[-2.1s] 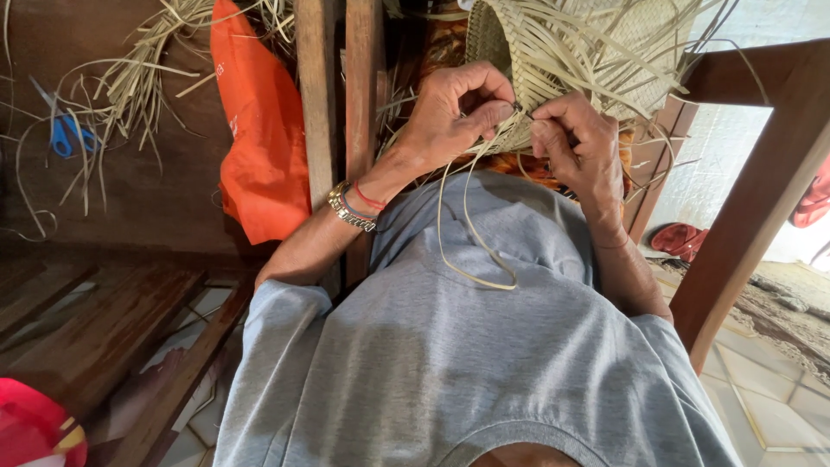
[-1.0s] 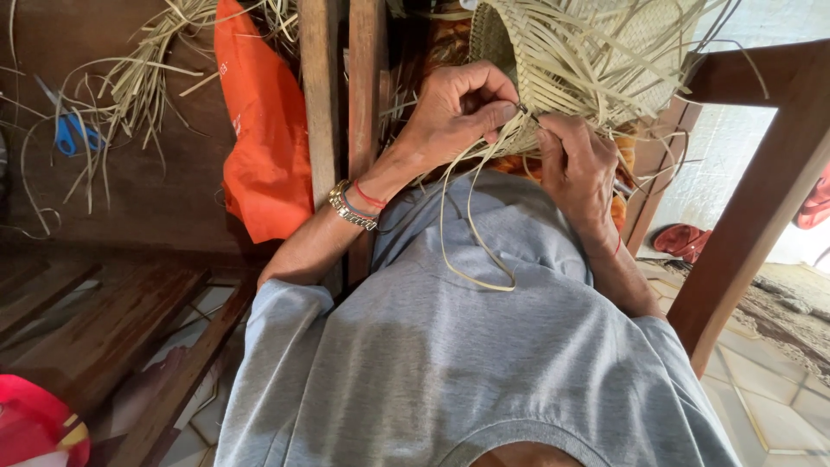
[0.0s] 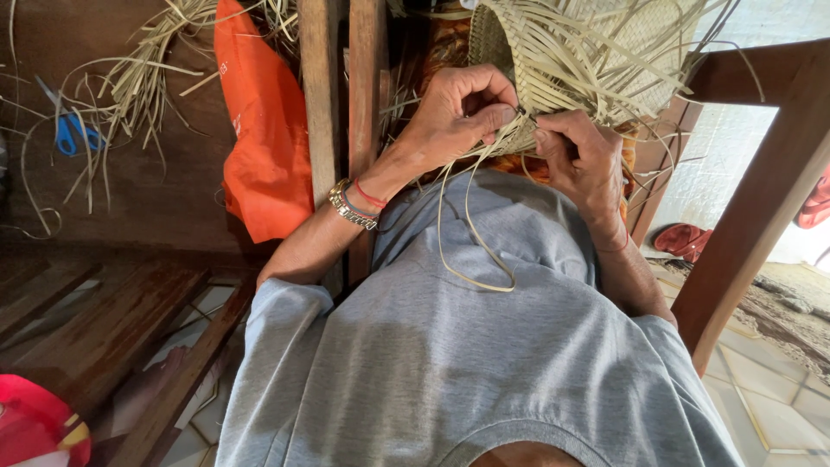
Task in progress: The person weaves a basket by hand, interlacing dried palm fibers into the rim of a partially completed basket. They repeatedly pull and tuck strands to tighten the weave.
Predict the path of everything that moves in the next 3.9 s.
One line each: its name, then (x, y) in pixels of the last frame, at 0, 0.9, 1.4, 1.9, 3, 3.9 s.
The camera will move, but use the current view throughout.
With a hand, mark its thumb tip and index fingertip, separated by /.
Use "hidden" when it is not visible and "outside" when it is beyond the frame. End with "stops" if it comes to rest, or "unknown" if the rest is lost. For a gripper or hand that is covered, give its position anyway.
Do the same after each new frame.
slim metal weaving tool: hidden hidden (582, 163) (591, 168) (780, 247) (657, 200)
thin palm fiber strand: (476, 279) (492, 264) (479, 271) (482, 268) (689, 131) hidden
left hand: (518, 113)/(511, 114) (528, 109)/(515, 101) (526, 136)/(513, 134) (516, 124)/(482, 120) (515, 100)/(496, 115) (523, 107)/(502, 122)
right hand: (537, 128)/(539, 123) (549, 129)/(542, 136) (532, 137)/(539, 133) (550, 136)/(535, 124) (784, 187)/(743, 192) (596, 155)/(602, 162)

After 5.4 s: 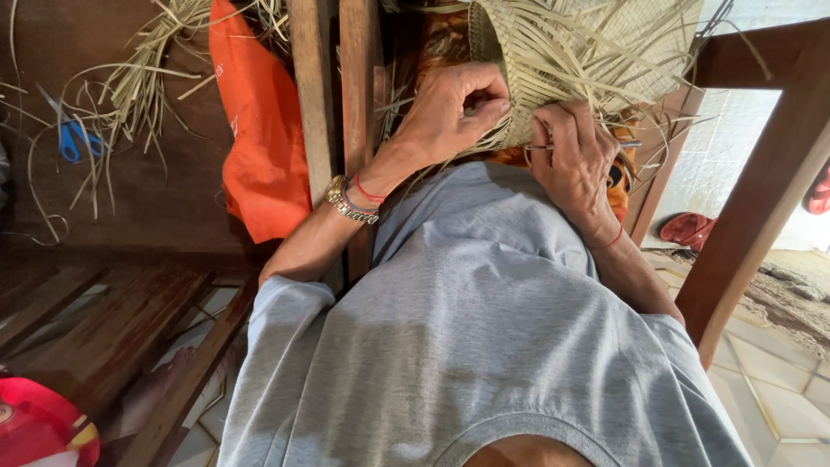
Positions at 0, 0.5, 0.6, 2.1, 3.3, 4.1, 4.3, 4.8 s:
slim metal weaving tool: (584, 147) (586, 139) (588, 143) (597, 170) (624, 177) (664, 178) (582, 171) (595, 172)
left hand: (502, 105)/(491, 116) (507, 104)/(492, 94) (515, 108)/(478, 106) (530, 132)/(494, 122) (528, 113)/(507, 121) (525, 93)/(490, 98) (525, 99)/(481, 111) (518, 99)/(484, 112)
right hand: (536, 114)/(542, 115) (537, 104)/(538, 115) (537, 109)/(539, 118) (573, 172)/(556, 158) (619, 149)/(600, 139) (620, 173)/(618, 163) (566, 164)/(563, 135) (596, 172)/(567, 137)

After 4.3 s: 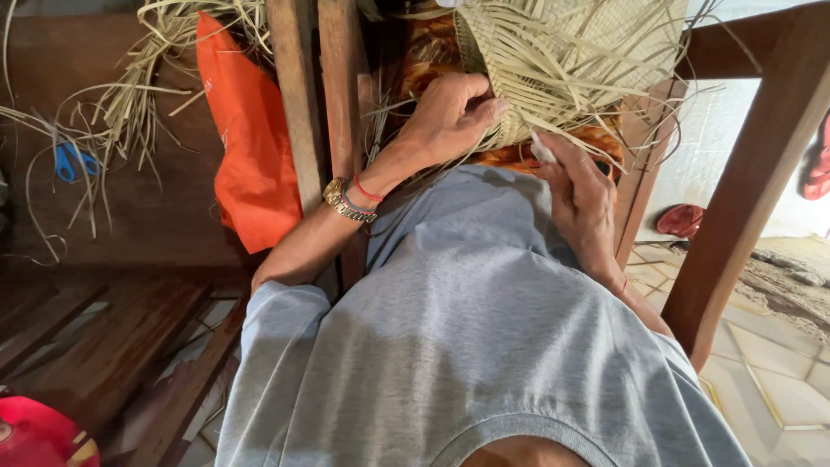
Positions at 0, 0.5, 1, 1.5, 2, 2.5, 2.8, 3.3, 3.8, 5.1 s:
partly woven palm basket: (571, 62) (568, 64) (566, 64) (564, 63) (563, 63) (562, 62) (560, 60) (554, 59) (556, 60) (567, 58)
slim metal weaving tool: (564, 169) (574, 168) (569, 163) (559, 149) (556, 143) (552, 138) (549, 133) (547, 130) (551, 143) (546, 145)
left hand: (505, 100)/(463, 114) (499, 100)/(465, 115) (496, 100)/(463, 113) (487, 91)/(455, 101) (493, 94)/(455, 101) (487, 85)/(455, 100) (486, 84)/(456, 100) (487, 86)/(453, 100) (489, 89)/(466, 98) (496, 100)/(503, 117)
right hand: (548, 163)/(544, 134) (579, 169)/(548, 136) (576, 158)/(541, 131) (569, 146)/(528, 115) (558, 136)/(530, 114) (557, 136)/(523, 106) (545, 123)/(523, 103) (535, 117)/(516, 103) (531, 119)/(515, 110) (526, 101)/(509, 100)

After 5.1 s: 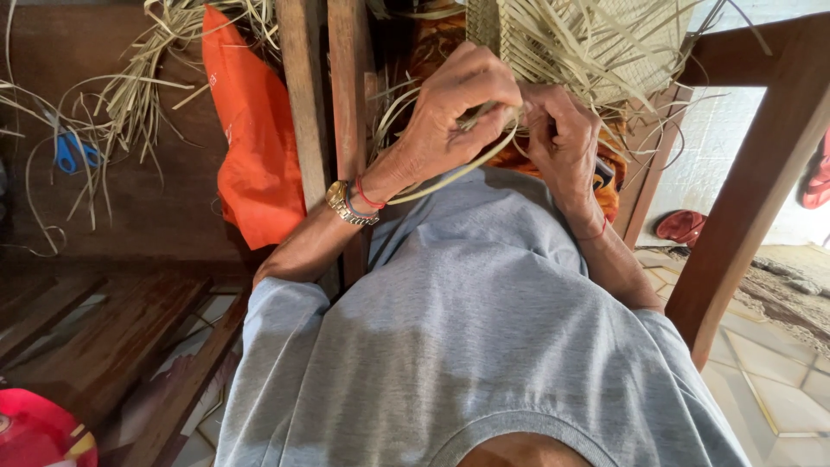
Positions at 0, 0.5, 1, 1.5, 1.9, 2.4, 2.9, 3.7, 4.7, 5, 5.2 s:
slim metal weaving tool: (568, 145) (568, 145) (568, 145) (568, 145) (568, 145) (568, 145) (568, 145) (568, 145) (568, 145) (568, 145) (545, 135)
thin palm fiber strand: (447, 179) (441, 163) (532, 122) (541, 106) (533, 118) (542, 127) (540, 192) (492, 281) (499, 291) (499, 288) (485, 275)
left hand: (507, 98)/(513, 114) (486, 154)/(488, 150) (524, 123)/(531, 122) (527, 127)/(533, 128) (523, 133)/(527, 143) (512, 159)/(516, 179) (519, 267)/(506, 269) (519, 110)/(526, 100) (492, 80)/(497, 76) (495, 88)/(497, 85) (491, 98)/(488, 106)
right hand: (535, 100)/(518, 99) (536, 100)/(513, 88) (552, 128)/(546, 99) (532, 120)/(534, 104) (539, 121)/(544, 120) (552, 102)/(549, 101) (561, 72)/(556, 72) (516, 107)/(519, 117) (470, 186)/(470, 189) (493, 169)/(490, 168) (522, 119)/(537, 115)

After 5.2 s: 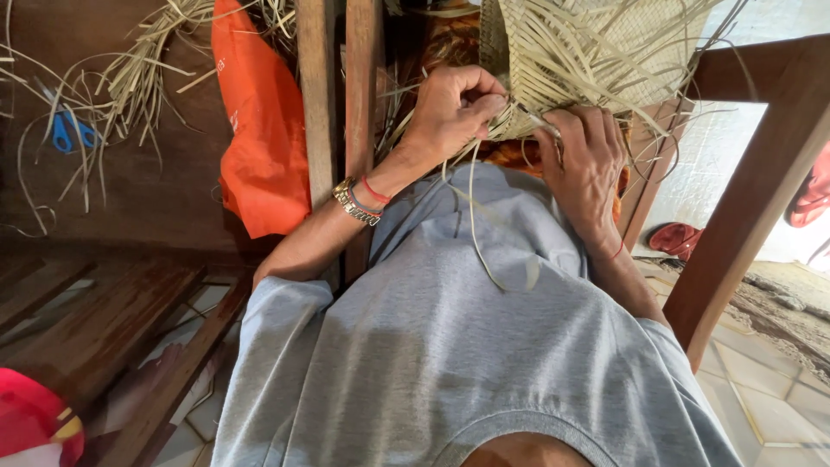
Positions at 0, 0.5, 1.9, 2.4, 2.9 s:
thin palm fiber strand: (490, 275) (450, 284) (451, 281) stops
left hand: (505, 99)/(502, 107) (507, 105)/(500, 112) (516, 109)/(515, 114) stops

